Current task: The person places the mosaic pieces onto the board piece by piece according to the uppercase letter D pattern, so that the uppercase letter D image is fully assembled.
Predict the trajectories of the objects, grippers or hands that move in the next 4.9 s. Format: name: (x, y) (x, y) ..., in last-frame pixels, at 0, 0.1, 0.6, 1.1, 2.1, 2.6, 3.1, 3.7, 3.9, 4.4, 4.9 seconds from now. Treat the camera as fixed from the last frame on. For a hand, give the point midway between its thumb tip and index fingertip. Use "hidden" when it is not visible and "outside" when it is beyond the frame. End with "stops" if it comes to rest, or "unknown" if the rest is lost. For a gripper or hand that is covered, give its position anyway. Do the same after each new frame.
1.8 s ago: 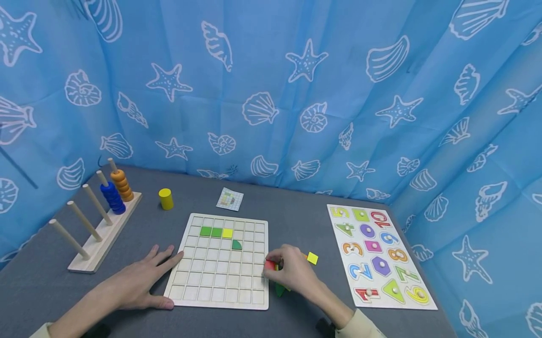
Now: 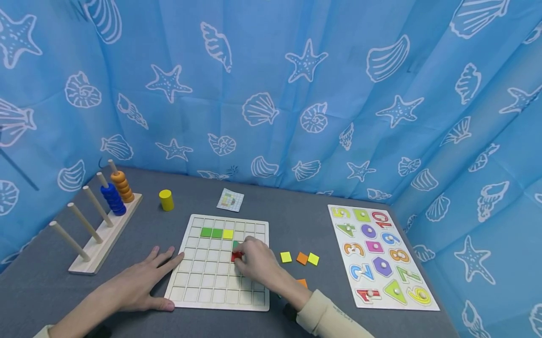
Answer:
right hand: (240, 258) (240, 258) (241, 264) (259, 285) (280, 289) (279, 288) (277, 289) (277, 283) (280, 282) (280, 286) (276, 289)

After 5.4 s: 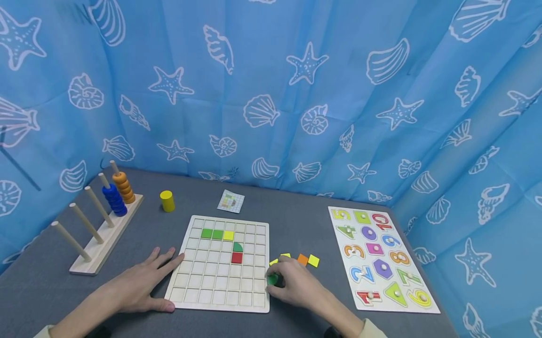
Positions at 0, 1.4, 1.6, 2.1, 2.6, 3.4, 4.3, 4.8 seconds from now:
green quarter-circle mosaic piece: (272, 279) (238, 269) stops
right hand: (271, 284) (237, 273) (236, 273) (237, 272) (246, 269) (279, 270) (284, 287) (284, 291)

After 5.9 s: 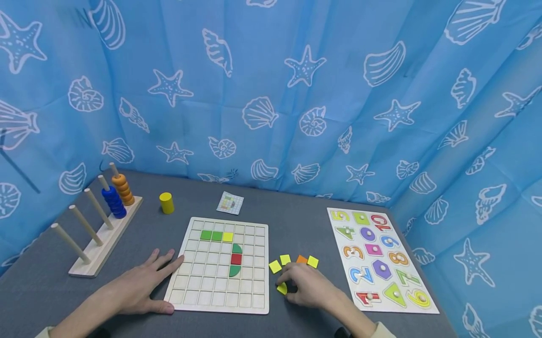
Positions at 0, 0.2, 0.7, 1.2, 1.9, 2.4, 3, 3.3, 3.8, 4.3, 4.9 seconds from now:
yellow quarter-circle mosaic piece: (282, 288) (282, 288) (282, 288) (270, 279) (238, 284) (222, 282) stops
right hand: (286, 293) (285, 293) (282, 294) (270, 282) (238, 289) (223, 287) (223, 285) (222, 286) (228, 282) (257, 285) (285, 290)

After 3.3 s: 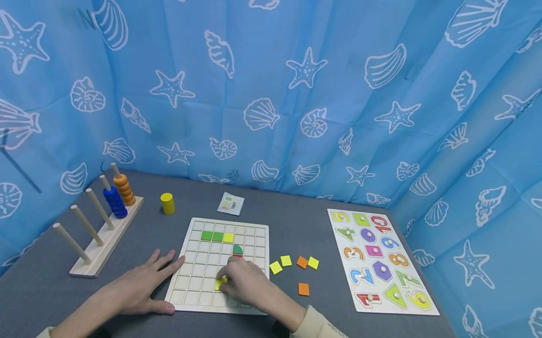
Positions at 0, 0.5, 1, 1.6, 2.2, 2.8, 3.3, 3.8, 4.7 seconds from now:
orange square mosaic piece: (303, 289) (303, 289) hidden hidden (304, 289) (304, 289) (303, 290) (294, 291) (258, 288)
right hand: (223, 286) (229, 283) (258, 286) (286, 291) (298, 293) (303, 293) (303, 295) (295, 296) (259, 292)

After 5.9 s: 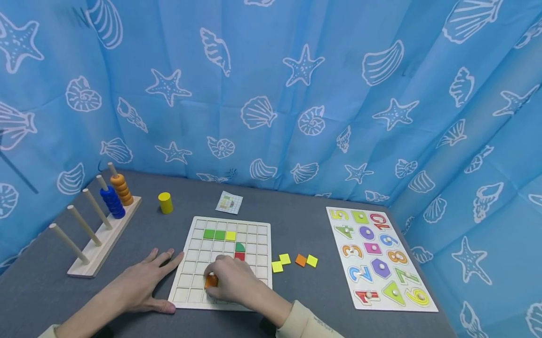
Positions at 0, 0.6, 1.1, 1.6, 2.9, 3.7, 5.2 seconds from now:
orange square mosaic piece: (301, 260) (301, 260) (301, 260) (301, 260) (300, 262) (297, 264) (248, 265)
right hand: (212, 284) (213, 284) (213, 282) (242, 272) (302, 265) (301, 269) (251, 267)

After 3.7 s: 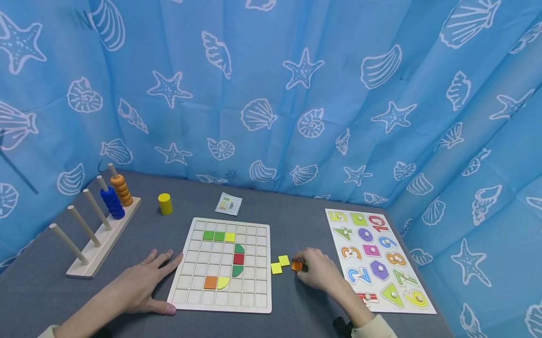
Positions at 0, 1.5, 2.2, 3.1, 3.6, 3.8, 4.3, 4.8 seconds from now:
orange square mosaic piece: (296, 266) (247, 266) (208, 273) (197, 280) stops
right hand: (301, 270) (251, 268) (212, 276) (201, 283) (202, 286) (202, 286) (203, 282) (231, 278)

